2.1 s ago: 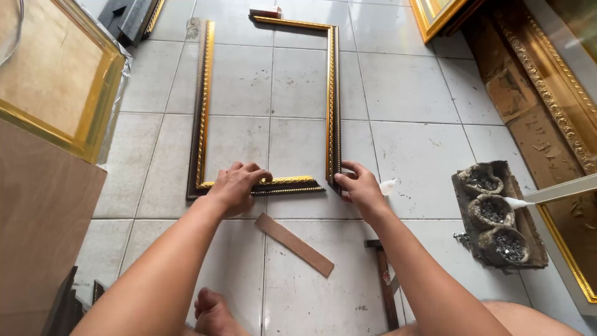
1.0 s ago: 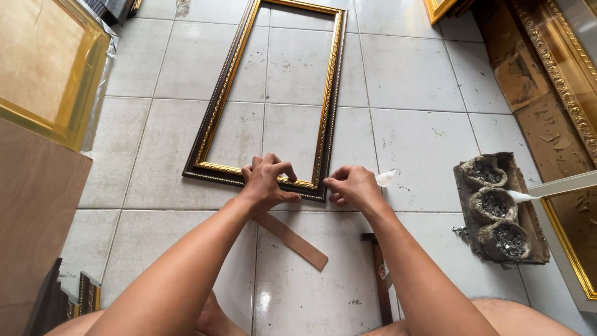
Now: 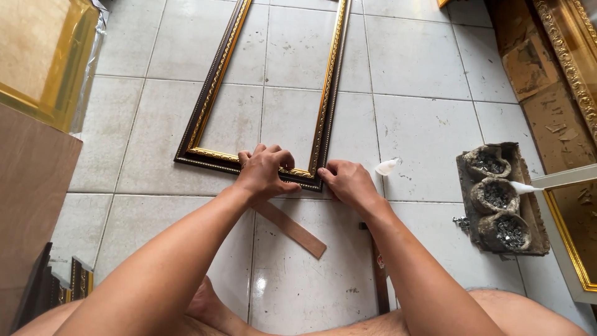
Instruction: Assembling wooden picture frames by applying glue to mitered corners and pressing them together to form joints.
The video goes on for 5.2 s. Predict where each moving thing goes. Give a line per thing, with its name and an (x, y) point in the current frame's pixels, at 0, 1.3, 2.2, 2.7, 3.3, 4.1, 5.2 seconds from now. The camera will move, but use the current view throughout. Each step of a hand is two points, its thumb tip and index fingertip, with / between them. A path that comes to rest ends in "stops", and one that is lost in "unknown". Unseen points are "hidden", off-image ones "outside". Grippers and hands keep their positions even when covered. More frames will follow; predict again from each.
black and gold picture frame: (269, 82) (268, 90) (265, 86) (265, 81) (266, 90) (265, 98) (264, 100)
left hand: (298, 187)/(291, 169) (306, 188)/(303, 174) (305, 188)/(323, 165) (309, 190)/(322, 177) (308, 188)/(323, 175) (307, 190)/(325, 177) (309, 189)/(323, 181)
right hand: (322, 170)/(328, 184) (321, 169)/(326, 184) (316, 180)/(322, 187) (324, 185)/(319, 187) (322, 182)/(319, 190) (321, 182)/(319, 190) (346, 185)/(344, 189)

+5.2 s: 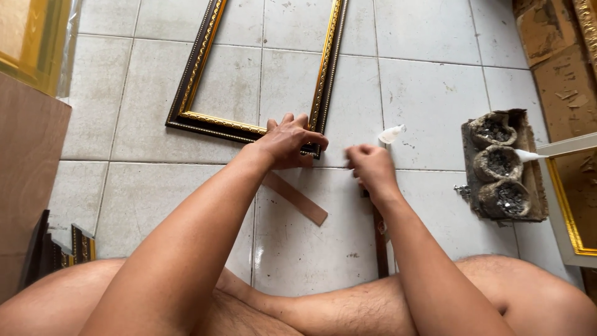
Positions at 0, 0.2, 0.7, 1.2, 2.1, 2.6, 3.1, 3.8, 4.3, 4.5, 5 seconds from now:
small white glue bottle: (390, 135) (390, 135) (369, 140) (345, 166) (341, 168) (339, 167) (339, 167) (364, 147) (370, 140) stops
right hand: (348, 153)/(346, 157) (406, 145)/(408, 145) (350, 139)/(358, 134) (339, 171)/(342, 161) (340, 174)/(339, 168) (338, 174)/(338, 167) (339, 176)/(339, 165) (357, 152)/(360, 140) (367, 149)/(381, 126) (333, 162)/(334, 150) (331, 173)/(325, 155)

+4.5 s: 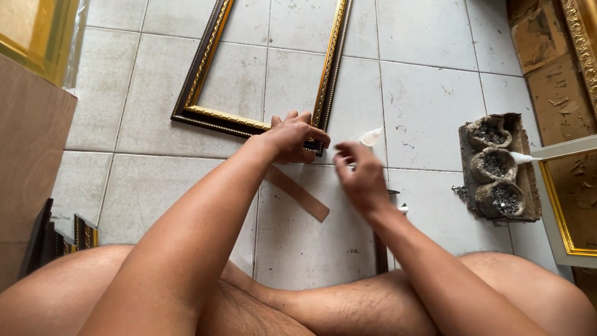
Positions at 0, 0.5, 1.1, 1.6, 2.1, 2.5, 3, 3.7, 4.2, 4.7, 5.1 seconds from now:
black and gold picture frame: (267, 60) (267, 56) (269, 51) (273, 43) (278, 38) (280, 27) (279, 26) (313, 52) (305, 49) (280, 55) (273, 58)
small white glue bottle: (370, 138) (370, 138) (370, 138) (370, 138) (370, 138) (370, 138) (425, 139) stops
left hand: (313, 156)/(327, 149) (313, 156)/(327, 149) (315, 154)/(324, 151) (331, 145)/(327, 150) (307, 127)/(292, 127) (297, 143)/(278, 114) (298, 153)/(293, 131) (294, 148)/(286, 148) (236, 111)/(218, 94) (241, 97)/(206, 73) (252, 100)/(229, 75)
right hand: (336, 157)/(336, 146) (333, 168)/(327, 151) (355, 160)/(354, 143) (389, 154)/(415, 144) (395, 151)/(421, 135) (367, 155)/(400, 120) (420, 142)/(430, 142) (366, 149)/(370, 133) (328, 121)/(332, 85) (255, 128)/(267, 107) (332, 107)/(344, 84)

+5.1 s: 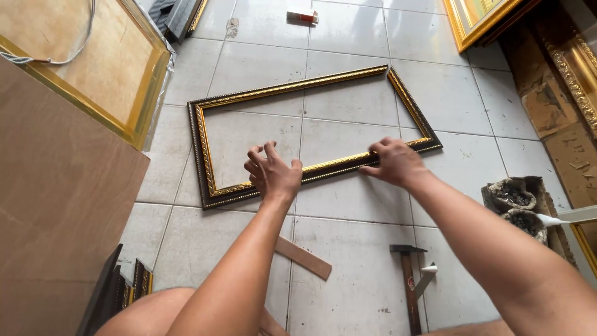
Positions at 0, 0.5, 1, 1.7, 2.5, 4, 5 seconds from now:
black and gold picture frame: (310, 131) (305, 114) (297, 115) (312, 103) (319, 120) (317, 122) (318, 125)
left hand: (292, 166)/(275, 146) (295, 166)/(277, 147) (336, 206)/(338, 168) (321, 185)/(304, 161) (299, 213)/(306, 177) (336, 217)/(334, 200) (337, 211)/(361, 203)
right hand: (360, 171)/(370, 152) (334, 169)/(356, 159) (369, 123)/(373, 106) (401, 131)/(406, 125) (355, 216)/(358, 190) (354, 200)/(354, 218) (362, 217)/(353, 222)

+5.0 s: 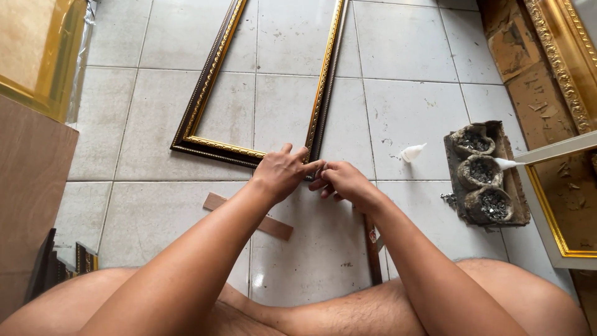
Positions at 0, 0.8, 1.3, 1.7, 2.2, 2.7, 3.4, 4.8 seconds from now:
small white glue bottle: (410, 153) (410, 153) (410, 153) (410, 153) (410, 153) (410, 153) (414, 150) (334, 188)
right hand: (322, 175)/(314, 181) (330, 187)/(318, 181) (328, 186)/(316, 182) (329, 186)/(318, 182) (328, 184)/(317, 180) (332, 184)/(321, 180) (410, 149)/(413, 146) (335, 192)/(334, 183)

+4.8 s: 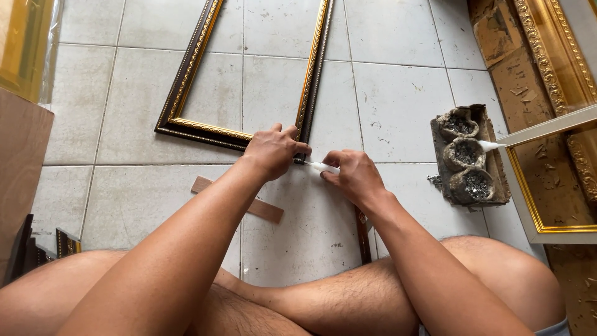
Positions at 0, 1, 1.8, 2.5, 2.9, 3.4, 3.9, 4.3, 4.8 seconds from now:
small white glue bottle: (324, 168) (324, 168) (323, 168) (323, 168) (323, 168) (379, 141) stops
right hand: (324, 173)/(324, 164) (325, 173)/(324, 164) (324, 174)/(324, 164) (325, 173)/(323, 165) (325, 174)/(323, 165) (376, 147)/(383, 134) (323, 152)/(337, 149) (303, 161)/(318, 159) (304, 171)/(313, 161)

